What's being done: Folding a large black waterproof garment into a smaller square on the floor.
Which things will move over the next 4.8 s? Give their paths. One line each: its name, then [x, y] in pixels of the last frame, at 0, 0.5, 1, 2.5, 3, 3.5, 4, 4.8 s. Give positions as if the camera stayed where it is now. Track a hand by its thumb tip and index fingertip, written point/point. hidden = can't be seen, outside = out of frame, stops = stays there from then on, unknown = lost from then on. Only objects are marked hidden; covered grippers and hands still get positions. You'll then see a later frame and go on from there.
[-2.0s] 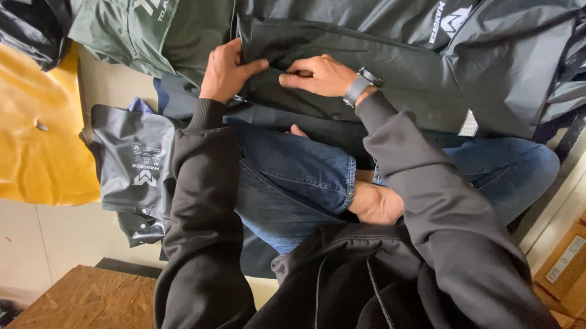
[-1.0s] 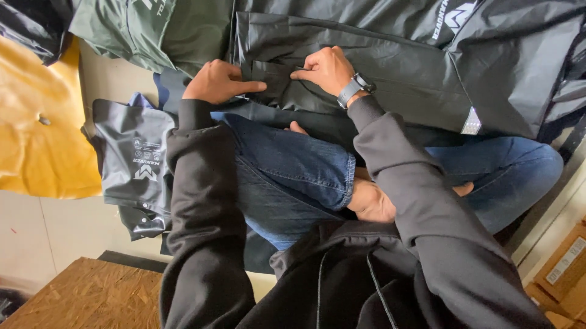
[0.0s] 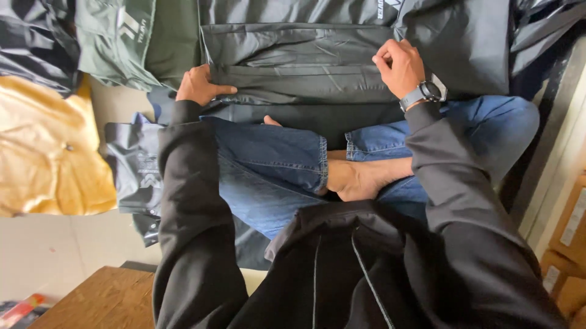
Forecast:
black waterproof jacket with white logo: [353, 37] [364, 28] [374, 8] [375, 30] [379, 30] [366, 39] [393, 33] [367, 45]
left hand: [233, 91]/[215, 86] [312, 88]/[309, 59] [374, 83]/[373, 52] [344, 88]/[335, 59] [281, 50]/[264, 30] [270, 80]/[275, 86] outside [239, 77]/[237, 76]
right hand: [378, 58]/[382, 61] [368, 67]/[375, 66] [415, 29]/[420, 14] [421, 78]/[424, 88] [436, 90]/[447, 80] [410, 89]/[438, 62] [463, 79]/[488, 50] [445, 110]/[437, 99]

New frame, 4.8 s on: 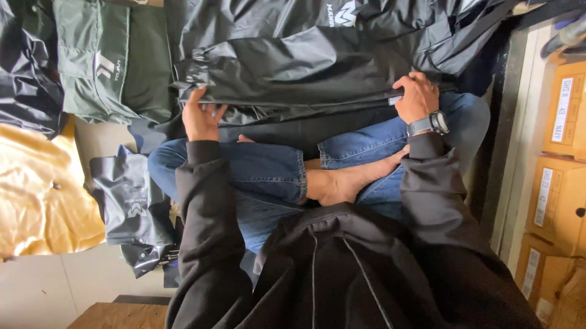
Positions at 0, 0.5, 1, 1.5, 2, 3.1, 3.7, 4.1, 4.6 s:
left hand: [203, 88]/[202, 88] [217, 86]/[204, 84] [290, 105]/[291, 103] [296, 111]/[290, 109] [296, 113]/[292, 110] [300, 114]/[305, 111] [306, 121]/[307, 121] [306, 119]/[308, 117] [285, 96]/[286, 90]
right hand: [404, 99]/[395, 89] [408, 78]/[408, 70] [313, 101]/[316, 81] [327, 84]/[328, 80] [316, 94]/[310, 93] [317, 159]/[313, 152] [319, 119]/[320, 124] [323, 116]/[321, 118] [332, 159]/[326, 149]

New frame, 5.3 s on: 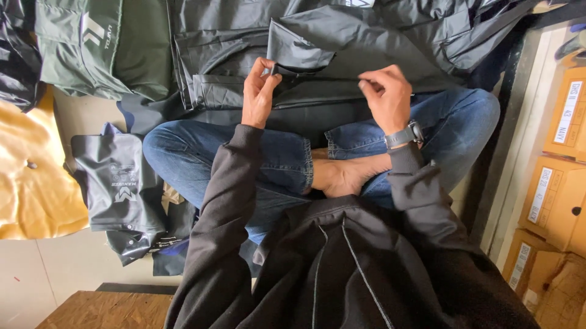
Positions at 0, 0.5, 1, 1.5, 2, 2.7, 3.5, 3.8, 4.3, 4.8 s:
left hand: [277, 79]/[277, 70] [297, 108]/[299, 105] [308, 127]/[314, 117] [302, 98]/[310, 87] [278, 31]/[282, 28] [292, 53]/[302, 43] [323, 83]/[333, 66] [323, 85]/[331, 72] [336, 84]/[339, 69] [339, 87]/[341, 66]
right hand: [364, 85]/[361, 78] [344, 55]/[342, 47] [356, 70]/[355, 61] [330, 82]/[333, 75] [341, 78]/[346, 69] [352, 79]/[338, 78] [337, 82]/[337, 76] [349, 68]/[352, 54] [346, 57]/[353, 46] [357, 56]/[365, 51]

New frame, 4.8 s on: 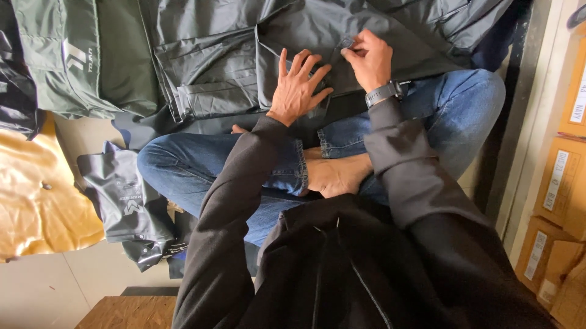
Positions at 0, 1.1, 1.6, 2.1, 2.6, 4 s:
left hand: [328, 88]/[327, 66] [331, 94]/[328, 78] [323, 92]/[325, 80] [322, 90]/[323, 82] [321, 87]/[322, 82] [340, 102]/[322, 86]
right hand: [345, 52]/[352, 45] [342, 59]/[347, 50] [346, 96]/[341, 94] [340, 103]/[338, 99] [341, 86]/[346, 86] [332, 84]/[332, 83]

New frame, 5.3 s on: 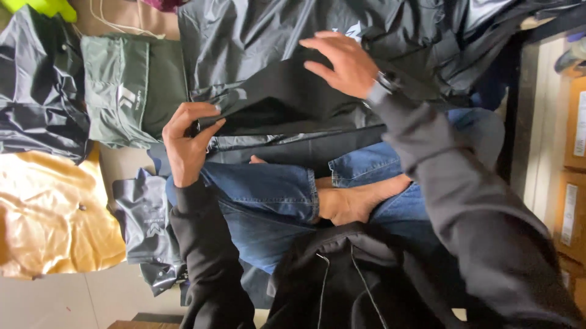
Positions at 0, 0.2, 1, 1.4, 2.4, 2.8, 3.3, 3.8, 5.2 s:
black waterproof jacket with white logo: [307, 55] [320, 60] [320, 60] [317, 61] [324, 65] [327, 53] [317, 51] [320, 44] [313, 32]
left hand: [224, 126]/[217, 116] [217, 128]/[212, 117] [195, 96]/[202, 100] [215, 95]/[203, 104] [212, 97]/[196, 109] [297, 119]/[293, 88] [288, 109]/[274, 81] [233, 64]/[218, 55] outside
right hand: [310, 66]/[306, 42] [295, 55]/[303, 68] [346, 56]/[350, 57] [365, 43]/[367, 40] [460, 92]/[458, 89] [411, 90]/[410, 66] [418, 77]/[421, 67] [423, 67]/[427, 69] [409, 8]/[407, 2]

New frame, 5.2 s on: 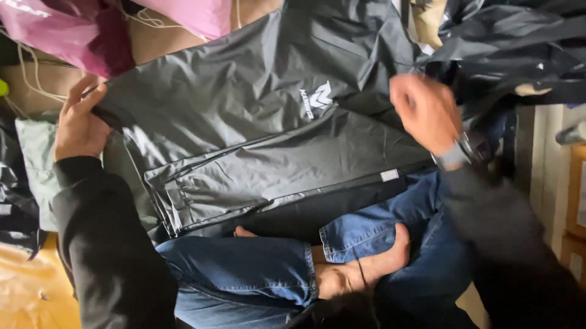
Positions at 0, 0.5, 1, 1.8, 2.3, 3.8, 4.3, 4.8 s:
black waterproof jacket with white logo: [288, 114] [292, 112] [298, 108] [297, 102] [292, 107] [296, 109] [293, 111] [311, 159]
left hand: [98, 92]/[93, 75] [106, 99]/[93, 88] [216, 42]/[197, 15] [282, 17]/[269, 6] [301, 103]/[285, 75] [105, 93]/[93, 74] [88, 105]/[66, 85] [126, 204]/[131, 193]
right hand: [397, 94]/[394, 89] [421, 44]/[436, 33] [447, 65]/[455, 55] [431, 62]/[449, 40] [361, 91]/[358, 64] unknown

